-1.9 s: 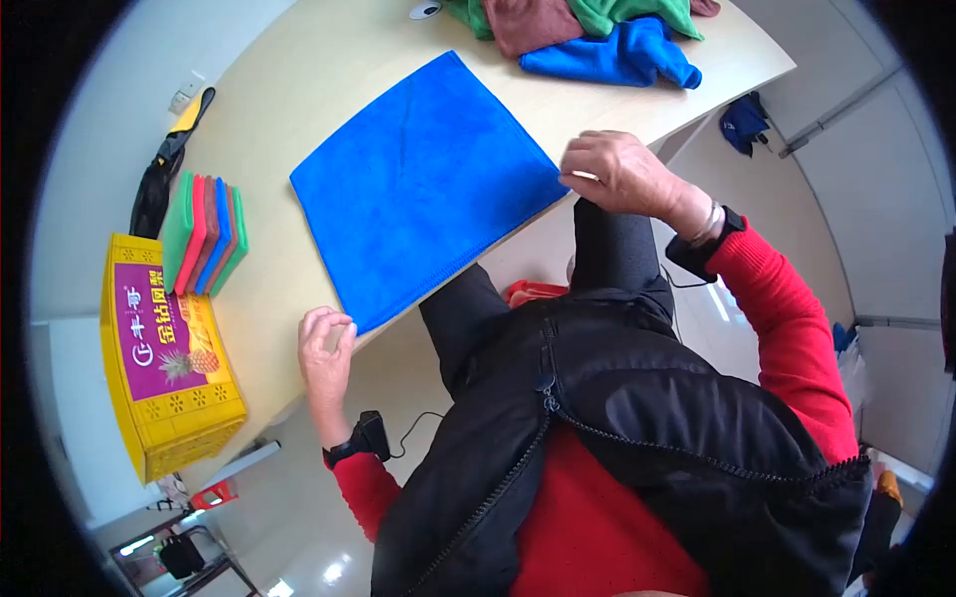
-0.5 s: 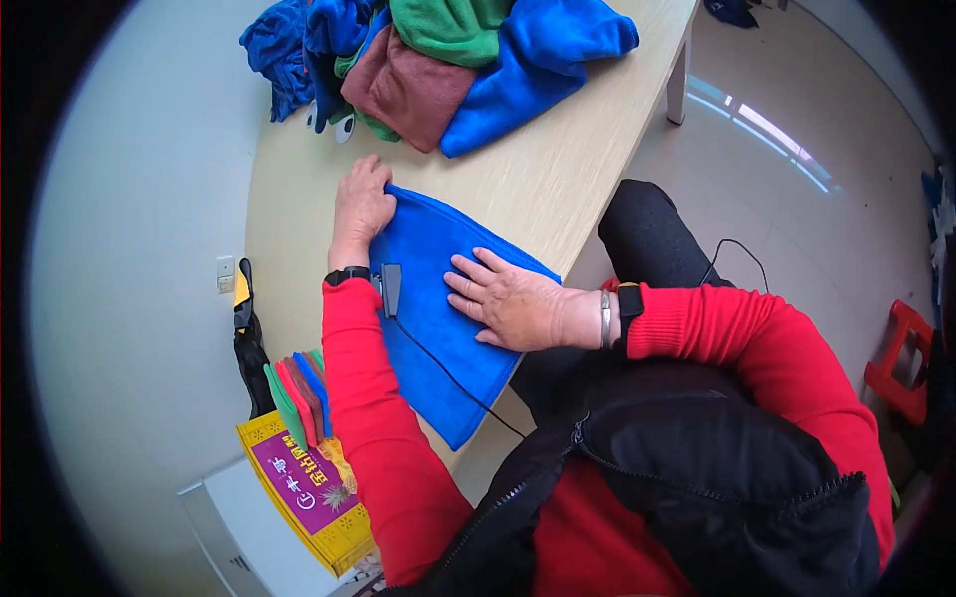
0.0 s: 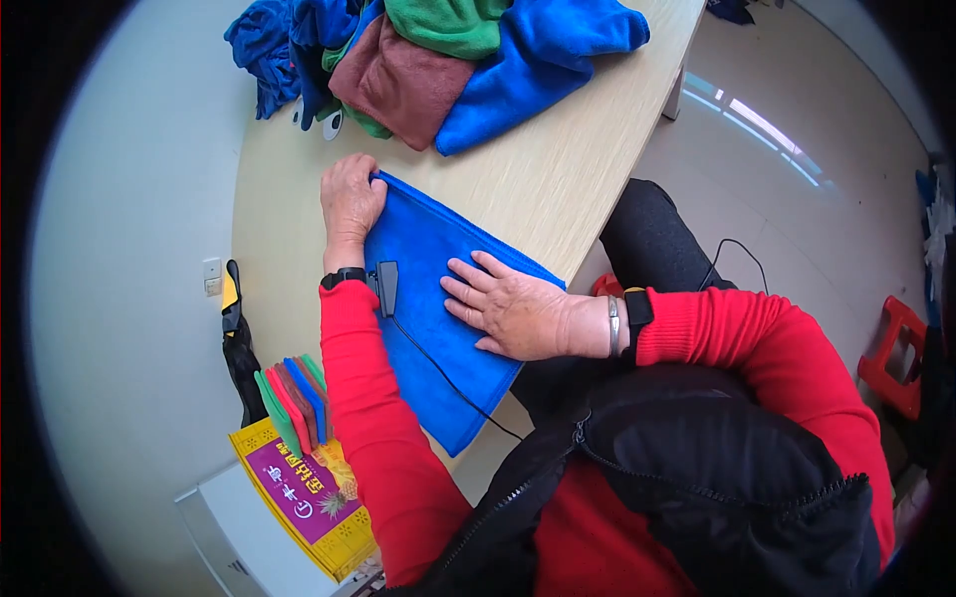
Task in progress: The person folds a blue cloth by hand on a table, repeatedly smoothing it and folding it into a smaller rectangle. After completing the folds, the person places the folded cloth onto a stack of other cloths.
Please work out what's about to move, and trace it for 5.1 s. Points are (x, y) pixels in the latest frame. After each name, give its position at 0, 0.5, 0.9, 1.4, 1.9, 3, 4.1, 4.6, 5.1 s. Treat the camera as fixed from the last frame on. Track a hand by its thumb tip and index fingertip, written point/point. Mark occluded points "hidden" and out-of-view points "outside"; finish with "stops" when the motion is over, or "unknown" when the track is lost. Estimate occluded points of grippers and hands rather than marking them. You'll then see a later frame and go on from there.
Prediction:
blue cloth: (433, 306) (435, 307) (426, 314) (422, 324) (425, 316) (424, 337) (424, 352) (428, 375) (422, 377)
left hand: (373, 178)/(372, 171) (376, 165)/(371, 153) (383, 293)/(361, 267) (365, 330)/(341, 315) unknown

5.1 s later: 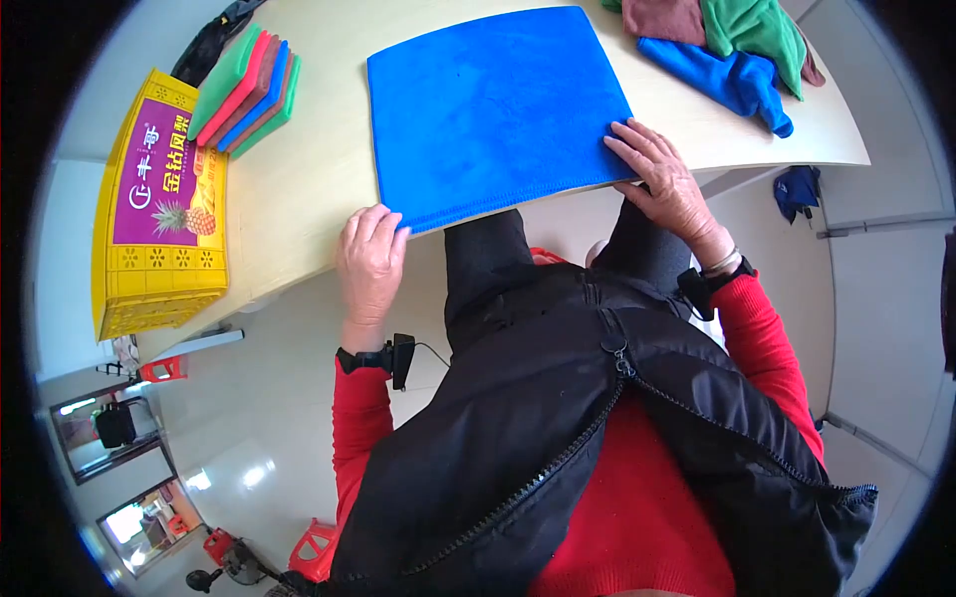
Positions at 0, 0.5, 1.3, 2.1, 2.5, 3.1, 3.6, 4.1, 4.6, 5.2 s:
blue cloth: (499, 113) (498, 113) (486, 100) (492, 95) (509, 125) (503, 136) (505, 134) (541, 128) stops
left hand: (405, 235)/(396, 216) (401, 246)/(399, 234) (372, 101)/(366, 105) (380, 151)/(355, 136) (382, 172)/(355, 149) (383, 143)/(351, 120) (388, 145)/(360, 115) (508, 168)/(499, 123) unknown
right hand: (622, 183)/(608, 137) (639, 180)/(627, 161) (562, 41)/(568, 37) (595, 75)/(607, 71) (629, 113)/(638, 113) (614, 81)/(627, 89) (613, 81)/(628, 86) (502, 159)/(505, 121) (568, 132)/(582, 90) (518, 136)/(526, 92)

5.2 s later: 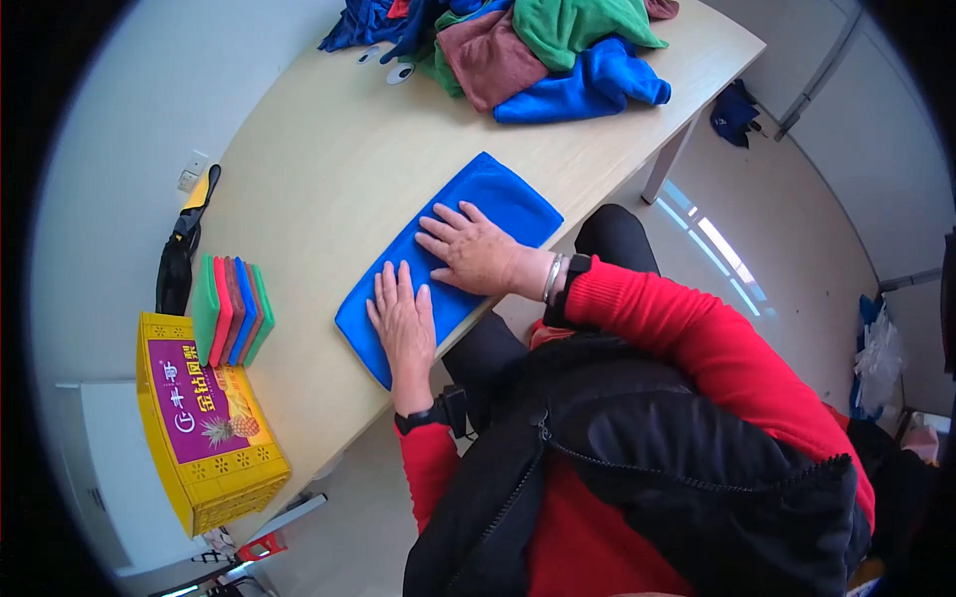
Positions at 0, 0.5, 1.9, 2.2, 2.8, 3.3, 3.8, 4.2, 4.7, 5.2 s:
blue cloth: (445, 263) (432, 271) (436, 267) (436, 267) (438, 262) (427, 278) (431, 272) (399, 296) (446, 249) (461, 242)
left hand: (425, 288)/(399, 263) (377, 310)/(348, 296) (376, 357)/(348, 346) (392, 308)/(369, 286) (395, 292)/(364, 275) (371, 343)/(356, 357) (356, 332)/(357, 322) (309, 329)/(311, 307) (440, 205)/(429, 219) (460, 201)/(457, 223)
right hand: (434, 278)/(421, 236) (455, 223)/(453, 178) (533, 197)/(530, 159) (474, 212)/(460, 177) (466, 199)/(461, 164) (466, 226)/(458, 183) (428, 273)/(415, 234) (405, 300)/(391, 265) (469, 349)/(459, 325) (485, 344)/(461, 316)

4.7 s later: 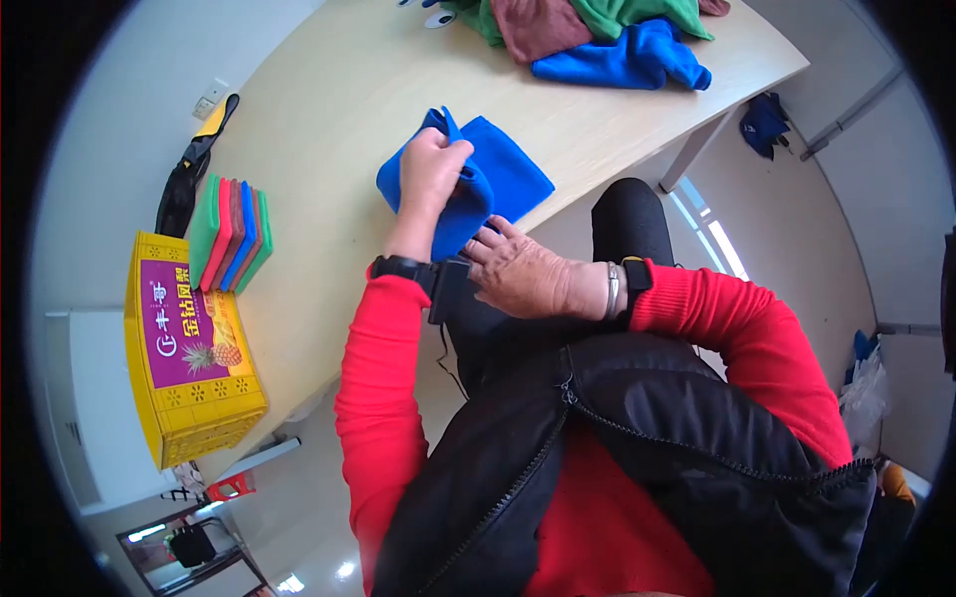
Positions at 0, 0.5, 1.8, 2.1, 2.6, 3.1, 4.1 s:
blue cloth: (466, 185) (483, 181) (469, 180) (467, 180) (465, 190) (467, 196) (446, 199)
left hand: (467, 140)/(454, 152) (490, 138)/(482, 161) unknown
right hand: (474, 291)/(468, 265) (491, 289)/(471, 256) (463, 124)/(474, 116) (461, 122)/(471, 114) (476, 131)/(488, 124) (414, 216)/(401, 179) (454, 185)/(441, 154)

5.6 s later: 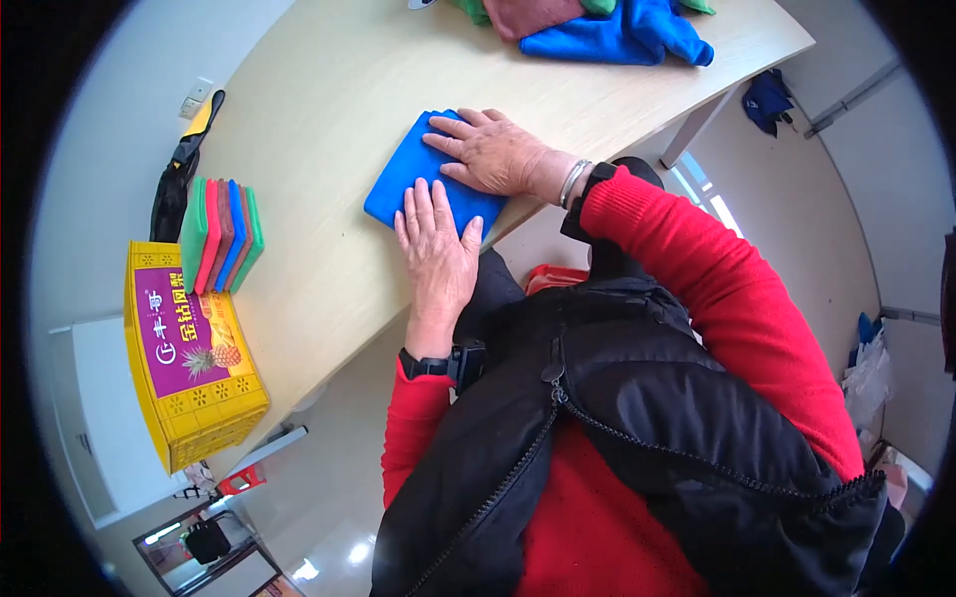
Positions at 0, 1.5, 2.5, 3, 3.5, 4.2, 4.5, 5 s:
blue cloth: (441, 182) (432, 184) (406, 199) (413, 191) stops
left hand: (478, 219)/(433, 185) (470, 223)/(427, 188) (376, 233)/(348, 218) (415, 190)/(384, 165) (417, 175)/(383, 155) (385, 175)/(357, 166) (358, 176)/(344, 159) (372, 162)/(365, 160)
right hand: (442, 168)/(430, 134) (435, 168)/(416, 139) (407, 182)/(391, 140) (417, 195)/(411, 147) (418, 172)/(411, 130) (414, 189)/(407, 144) (403, 258)/(373, 221) (413, 282)/(378, 254)

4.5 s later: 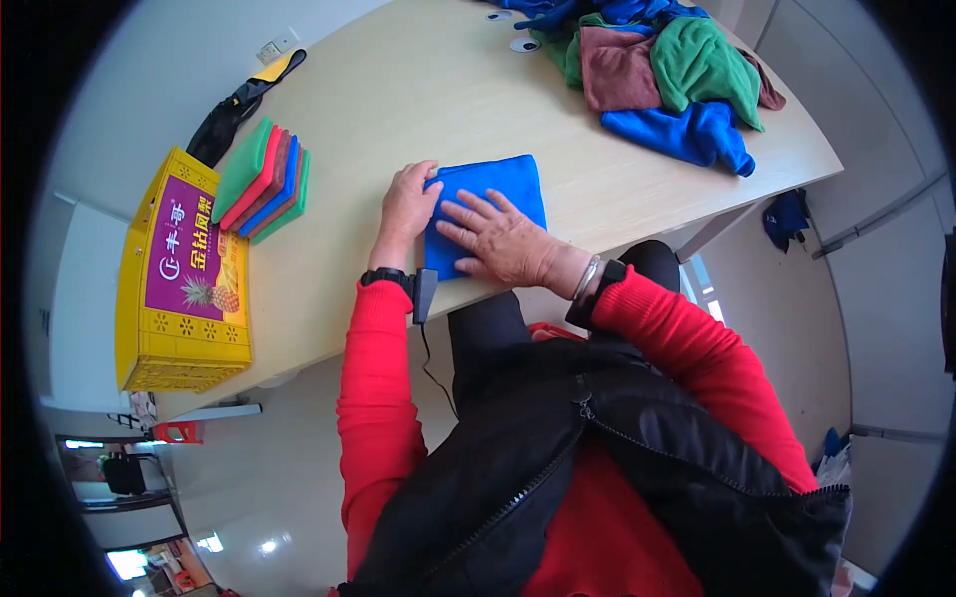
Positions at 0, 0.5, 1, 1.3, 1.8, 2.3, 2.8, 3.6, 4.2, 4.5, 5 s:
left hand: (434, 179)/(427, 160) (448, 172)/(443, 168) (450, 171)/(442, 169) (454, 169)/(447, 168) (446, 184)/(450, 178) (472, 223)/(450, 185) (475, 236)/(453, 197) (472, 204)/(458, 176) (465, 195)/(444, 174) (479, 208)/(454, 184) (468, 203)/(443, 178)
right hand: (459, 265)/(443, 223) (460, 289)/(435, 253) (466, 295)/(437, 256) (466, 294)/(437, 256) (467, 296)/(437, 257) (465, 251)/(447, 228) (499, 185)/(486, 156) (484, 204)/(483, 170) (490, 202)/(482, 167) (481, 202)/(470, 168) (487, 202)/(485, 166)

